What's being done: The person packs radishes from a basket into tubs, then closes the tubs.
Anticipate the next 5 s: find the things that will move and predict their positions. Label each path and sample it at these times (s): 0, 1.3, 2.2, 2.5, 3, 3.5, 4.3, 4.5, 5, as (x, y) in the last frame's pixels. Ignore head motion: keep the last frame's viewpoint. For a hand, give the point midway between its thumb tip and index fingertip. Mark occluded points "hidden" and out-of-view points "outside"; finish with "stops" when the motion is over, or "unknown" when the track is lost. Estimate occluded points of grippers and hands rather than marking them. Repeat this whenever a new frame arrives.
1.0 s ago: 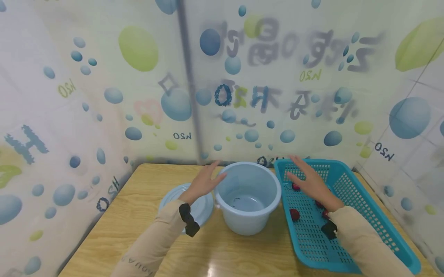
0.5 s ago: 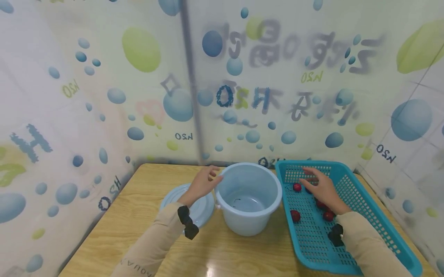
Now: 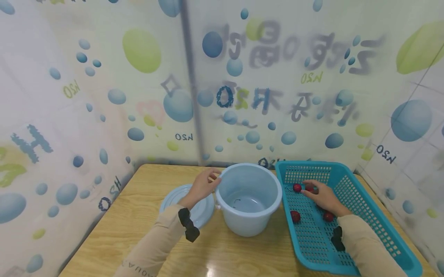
red radish: (296, 217) (296, 217) (296, 216) (296, 216) (298, 210) (303, 202) (305, 180) (302, 177) (287, 172)
right hand: (299, 187) (291, 206) (288, 216) (289, 217) (292, 210) (296, 201) (301, 178) (298, 175) (282, 170)

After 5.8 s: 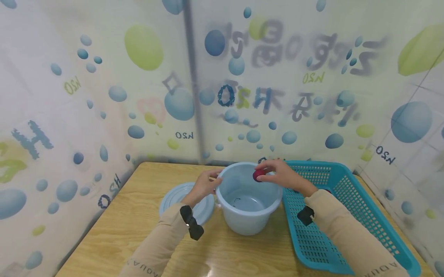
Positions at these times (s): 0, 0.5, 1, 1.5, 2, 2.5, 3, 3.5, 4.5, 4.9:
red radish: (259, 175) (255, 178) (254, 209) stops
right hand: (252, 174) (249, 178) (251, 177) (273, 170) (302, 180) (319, 199) (321, 207) (322, 213) (319, 219) (316, 218)

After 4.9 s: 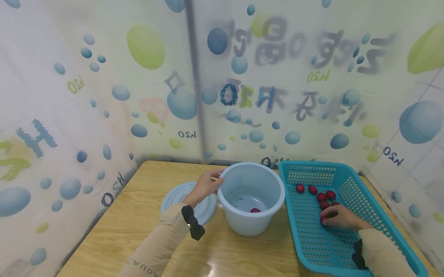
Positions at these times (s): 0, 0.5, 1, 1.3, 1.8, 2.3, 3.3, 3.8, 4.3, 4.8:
red radish: (325, 219) (323, 203) (314, 188) (307, 181) (283, 171) (264, 170) hidden hidden hidden hidden
right hand: (320, 220) (316, 202) (308, 187) (301, 179) (278, 169) (258, 169) (277, 170) (311, 183) (322, 196) (319, 199)

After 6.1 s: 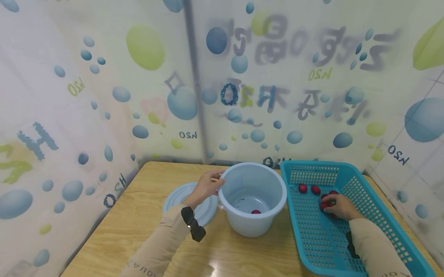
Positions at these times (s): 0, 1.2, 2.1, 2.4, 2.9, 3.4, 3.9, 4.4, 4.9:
red radish: (325, 205) (321, 188) (302, 171) (291, 166) (269, 168) (259, 176) (252, 199) hidden hidden
right hand: (322, 206) (316, 187) (298, 169) (286, 165) (264, 167) (254, 176) (256, 177) (273, 171) (301, 171)

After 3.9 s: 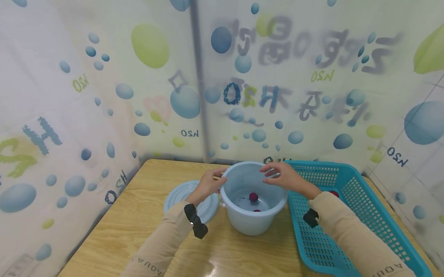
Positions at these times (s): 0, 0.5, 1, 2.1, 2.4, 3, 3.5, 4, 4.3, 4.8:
red radish: (335, 213) (335, 213) (335, 213) (335, 213) (335, 213) (334, 213) (332, 212) (331, 212) (328, 208) (325, 201)
right hand: (258, 176) (274, 170) (302, 171) (331, 205) (331, 207) (331, 209) (330, 213) (327, 213) (324, 209) (321, 202)

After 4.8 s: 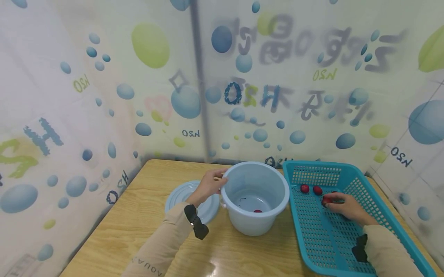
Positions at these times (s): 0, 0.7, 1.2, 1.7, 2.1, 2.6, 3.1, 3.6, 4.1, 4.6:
red radish: (327, 202) (322, 194) (312, 184) (298, 174) (282, 171) (266, 174) (246, 207) stops
right hand: (323, 203) (317, 192) (308, 183) (295, 173) (278, 169) (262, 172) (262, 173) (277, 171) (303, 174) (326, 186)

